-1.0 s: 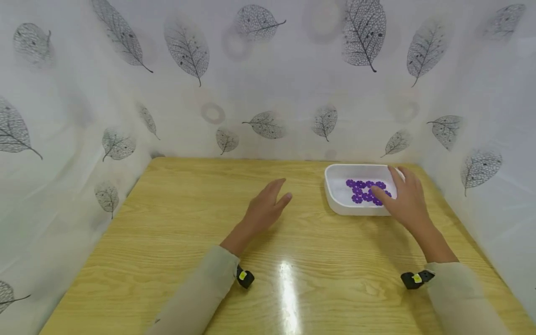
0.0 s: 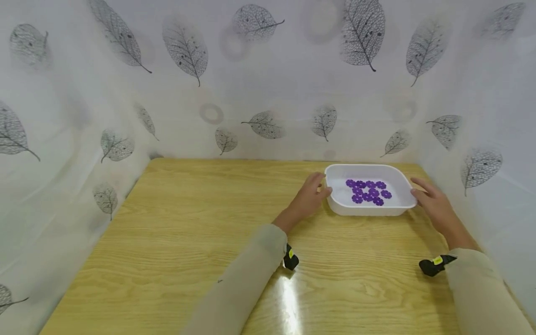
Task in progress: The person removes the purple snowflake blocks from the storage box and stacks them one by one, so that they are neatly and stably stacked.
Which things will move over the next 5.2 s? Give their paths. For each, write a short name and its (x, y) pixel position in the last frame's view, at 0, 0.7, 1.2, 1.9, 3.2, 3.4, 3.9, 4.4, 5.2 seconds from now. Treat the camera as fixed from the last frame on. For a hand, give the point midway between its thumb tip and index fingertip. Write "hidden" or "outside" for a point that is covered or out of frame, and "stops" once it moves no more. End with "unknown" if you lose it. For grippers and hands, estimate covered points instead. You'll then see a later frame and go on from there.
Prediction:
white plastic storage box: (370, 190) (372, 191) (369, 194) (358, 197) (306, 201) (298, 202) (287, 202) stops
purple snowflake block: (358, 198) (358, 198) (355, 201) (345, 206) (297, 211) (290, 212) (280, 212) stops
purple snowflake block: (358, 191) (358, 191) (356, 194) (346, 197) (300, 202) (293, 202) (283, 203) stops
purple snowflake block: (368, 197) (368, 197) (366, 200) (357, 205) (308, 209) (302, 210) (291, 210) stops
left hand: (329, 181) (332, 185) (328, 185) (317, 189) (263, 196) (256, 197) (244, 198) stops
right hand: (412, 183) (411, 188) (410, 191) (398, 197) (346, 201) (339, 201) (328, 201) (327, 195) (325, 191)

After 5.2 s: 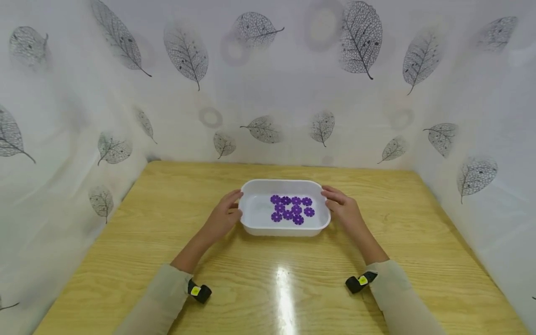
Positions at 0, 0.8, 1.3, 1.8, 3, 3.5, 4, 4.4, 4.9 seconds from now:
purple snowflake block: (276, 217) (276, 217) (276, 217) (278, 218) (278, 216) (279, 210) (270, 198) (243, 197) (217, 204)
left hand: (242, 201) (277, 207) (277, 217) (277, 221) (279, 219) (281, 214) (271, 201) (245, 199) (217, 205)

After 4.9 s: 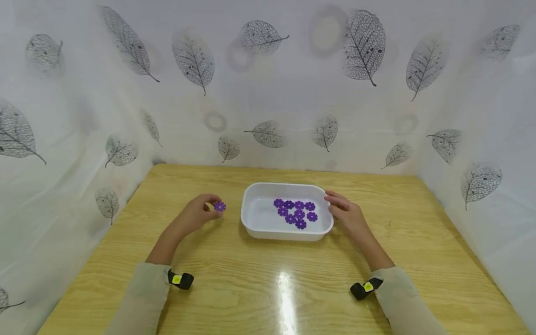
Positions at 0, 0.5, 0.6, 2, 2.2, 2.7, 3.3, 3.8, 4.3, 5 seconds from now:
left hand: (221, 208) (217, 214) (216, 215) (220, 208) (232, 201) (270, 199) (284, 211) stops

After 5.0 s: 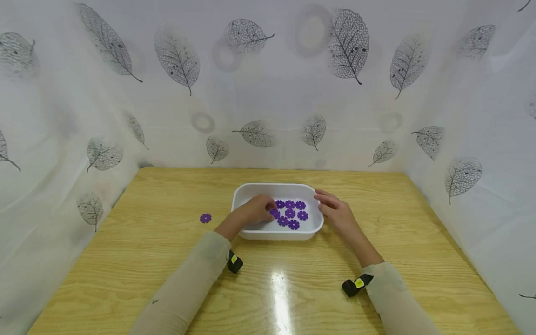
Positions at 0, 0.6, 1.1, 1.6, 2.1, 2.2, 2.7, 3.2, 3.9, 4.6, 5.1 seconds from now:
purple snowflake block: (275, 214) (276, 212) (276, 211) (275, 203) (272, 201) (268, 201) (245, 201) (218, 205) (206, 215) stops
left hand: (275, 215) (277, 214) (278, 214) (281, 205) (274, 203) (270, 203) (246, 203) (219, 205) (206, 214) stops

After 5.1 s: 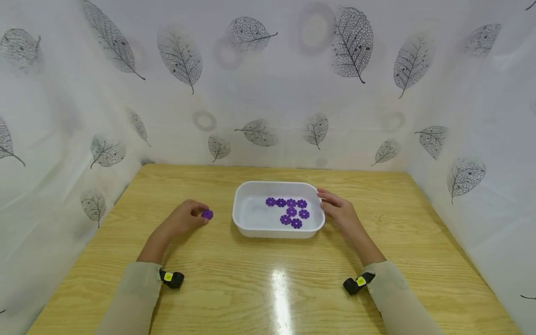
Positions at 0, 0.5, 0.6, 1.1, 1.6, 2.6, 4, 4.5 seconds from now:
left hand: (207, 215) (207, 215) (207, 215) (207, 208) (236, 190) (285, 216) (286, 222) (286, 222)

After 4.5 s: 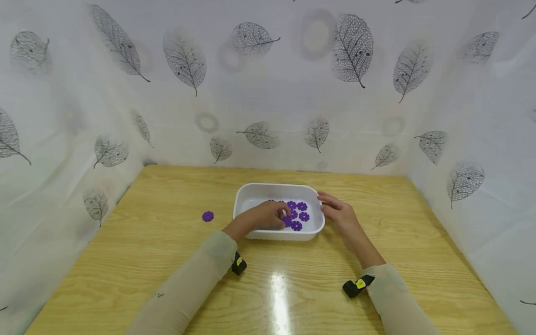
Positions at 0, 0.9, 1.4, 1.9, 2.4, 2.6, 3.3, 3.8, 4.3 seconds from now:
purple snowflake block: (286, 221) (287, 221) (286, 220) (287, 218) (286, 206) (279, 201) (256, 195) (234, 199) (216, 205)
left hand: (286, 224) (287, 224) (287, 223) (288, 221) (287, 209) (281, 203) (257, 197) (234, 201) (216, 206)

